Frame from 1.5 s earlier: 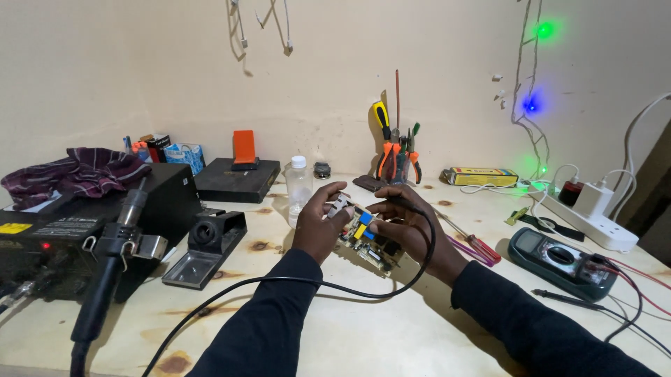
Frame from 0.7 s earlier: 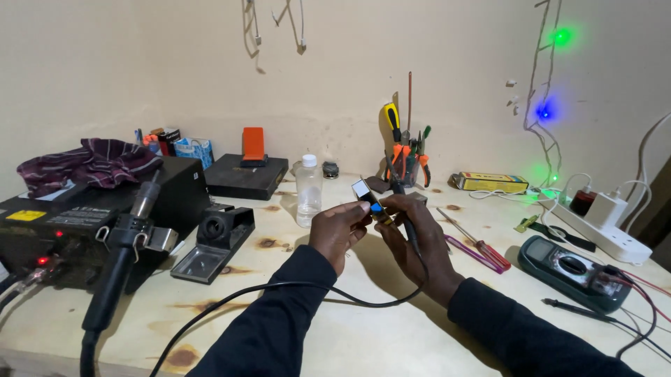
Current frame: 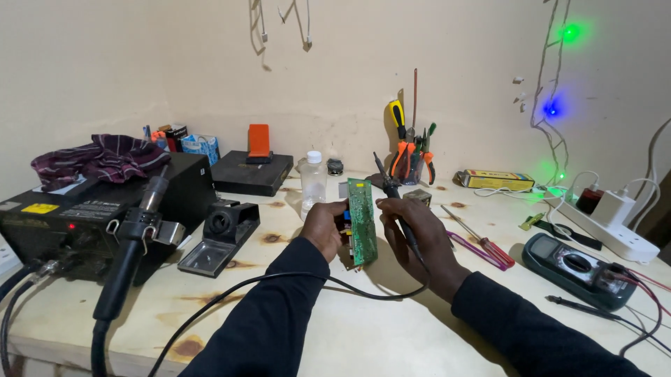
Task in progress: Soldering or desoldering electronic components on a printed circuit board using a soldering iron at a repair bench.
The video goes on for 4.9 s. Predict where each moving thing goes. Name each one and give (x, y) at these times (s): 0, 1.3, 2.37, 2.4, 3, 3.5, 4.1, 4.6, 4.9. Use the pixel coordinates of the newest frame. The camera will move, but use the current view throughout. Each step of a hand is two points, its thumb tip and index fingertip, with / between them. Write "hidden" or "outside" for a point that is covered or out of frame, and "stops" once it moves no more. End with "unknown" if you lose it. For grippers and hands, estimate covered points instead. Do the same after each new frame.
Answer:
black corded soldering iron: (396, 202) (418, 196) (414, 195) (414, 195) (413, 196) stops
left hand: (347, 202)/(356, 199) (342, 209)/(342, 203) (344, 208)/(344, 203) (344, 207)/(343, 202) (344, 209)/(344, 204) (347, 208)/(345, 204) (350, 205)/(348, 202) stops
right hand: (388, 220)/(379, 208) (423, 182)/(403, 191) (405, 193)/(398, 192) stops

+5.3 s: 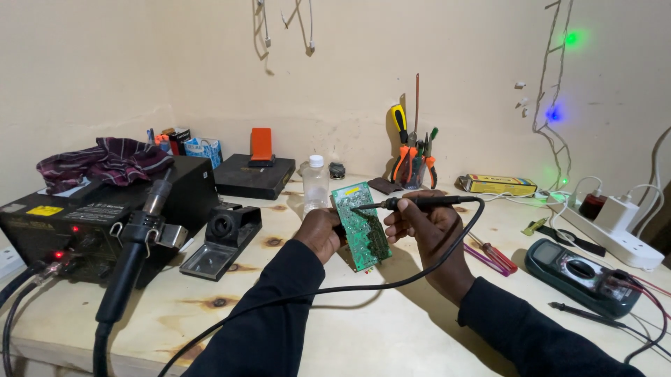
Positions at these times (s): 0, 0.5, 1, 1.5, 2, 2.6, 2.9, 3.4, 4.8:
black corded soldering iron: (412, 203) (410, 203) (413, 199) (409, 202) (410, 202) (409, 209) (407, 211) (405, 213) (401, 214)
left hand: (351, 208)/(352, 205) (346, 207)/(348, 202) (345, 194)/(341, 201) (345, 187)/(345, 193) (344, 191)/(345, 197) (343, 201)/(345, 199) (347, 199)/(350, 199) (348, 197)/(349, 200) (355, 188)/(348, 196)
right hand: (402, 201)/(398, 198) (399, 202)/(396, 197) (404, 199)/(401, 194) (400, 201)/(400, 195) (401, 201)/(401, 194) (391, 206)/(398, 203) (391, 207)/(396, 204) (389, 210)/(394, 205) (385, 216)/(388, 204)

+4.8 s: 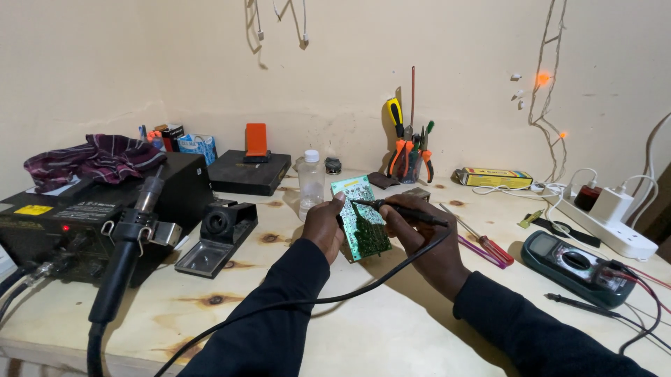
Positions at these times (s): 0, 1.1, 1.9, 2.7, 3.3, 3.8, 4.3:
black corded soldering iron: (397, 209) (394, 214) (391, 217) (390, 216) (390, 220) stops
right hand: (381, 211)/(384, 200) (380, 212)/(381, 198) (375, 217)/(378, 203) (374, 217)/(377, 204) (375, 221)/(374, 208) stops

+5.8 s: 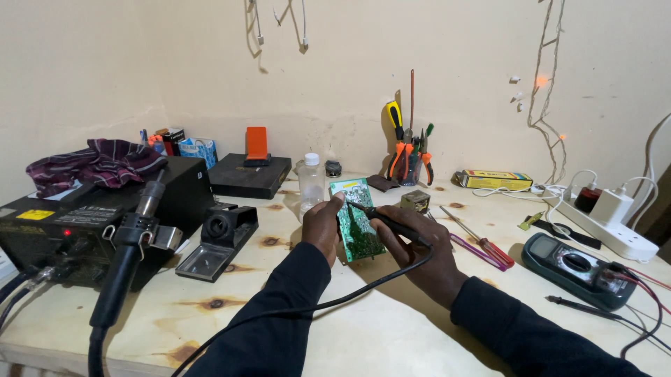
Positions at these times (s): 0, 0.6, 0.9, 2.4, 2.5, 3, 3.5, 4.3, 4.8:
black corded soldering iron: (389, 222) (393, 215) (395, 214) (394, 215) (394, 216) (393, 215) (411, 206) stops
left hand: (345, 187)/(334, 196) (346, 186)/(336, 195) (344, 188)/(335, 196) (342, 189)/(330, 198) (341, 190)/(330, 198) (342, 189)/(330, 198) (341, 184)/(329, 193) (343, 187)/(347, 191) (345, 185)/(350, 188)
right hand: (373, 225)/(375, 210) (378, 217)/(380, 205) (380, 217)/(382, 204) (379, 218)/(380, 205) (377, 219)/(379, 206) (373, 220)/(376, 207) (393, 206)/(391, 189) (386, 218)/(390, 191) (388, 218)/(392, 189)

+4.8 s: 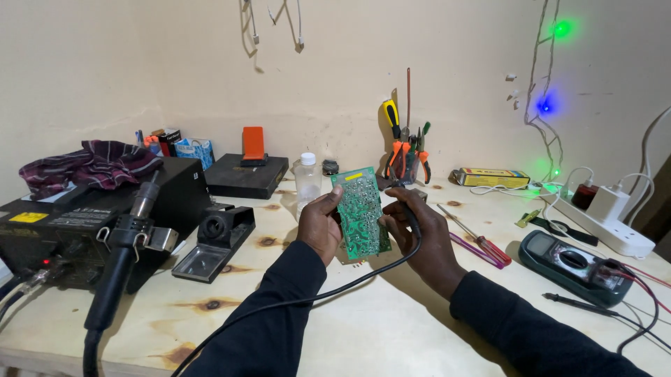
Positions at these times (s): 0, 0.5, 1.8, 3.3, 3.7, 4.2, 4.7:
green printed circuit board: (361, 214) (362, 213) (368, 216) (371, 216) (366, 219) (365, 244) (365, 245)
left hand: (341, 186)/(346, 189) (340, 181)/(347, 186) (349, 188)/(351, 193) (355, 187)/(359, 196) (354, 192)/(358, 198) (366, 205)/(370, 212) (365, 209)/(369, 213)
right hand: (384, 218)/(388, 190) (385, 215)/(389, 188) (392, 215)/(389, 190) (397, 217)/(390, 194) (399, 203)/(400, 186) (381, 210)/(385, 190) (386, 209)/(386, 188)

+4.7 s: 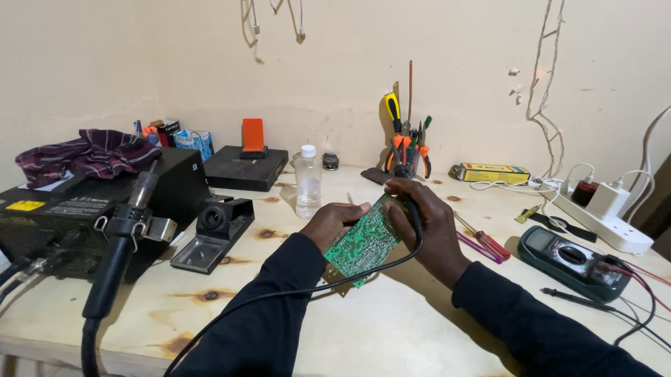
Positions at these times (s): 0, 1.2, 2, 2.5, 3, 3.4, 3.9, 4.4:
green printed circuit board: (365, 240) (365, 242) (374, 260) stops
black corded soldering iron: (408, 198) (410, 199) (394, 211) (404, 204) (433, 183) (431, 185) (422, 190) (422, 195)
small piece of solder wire: hidden hidden (345, 237) (357, 231) (349, 241) (342, 250) (357, 236) (356, 239)
left hand: (365, 203)/(369, 208) (364, 213)/(370, 210) (319, 187)/(325, 187) (350, 231)/(336, 233) (345, 223)/(346, 226) (356, 225)/(356, 228) (354, 232)/(354, 234) (351, 236)/(351, 237)
right hand: (387, 203)/(387, 182) (391, 204)/(390, 181) (384, 224)/(382, 204) (388, 202)/(385, 198) (440, 164)/(418, 172) (430, 175)/(418, 179) (429, 163)/(408, 188) (410, 186)/(413, 202)

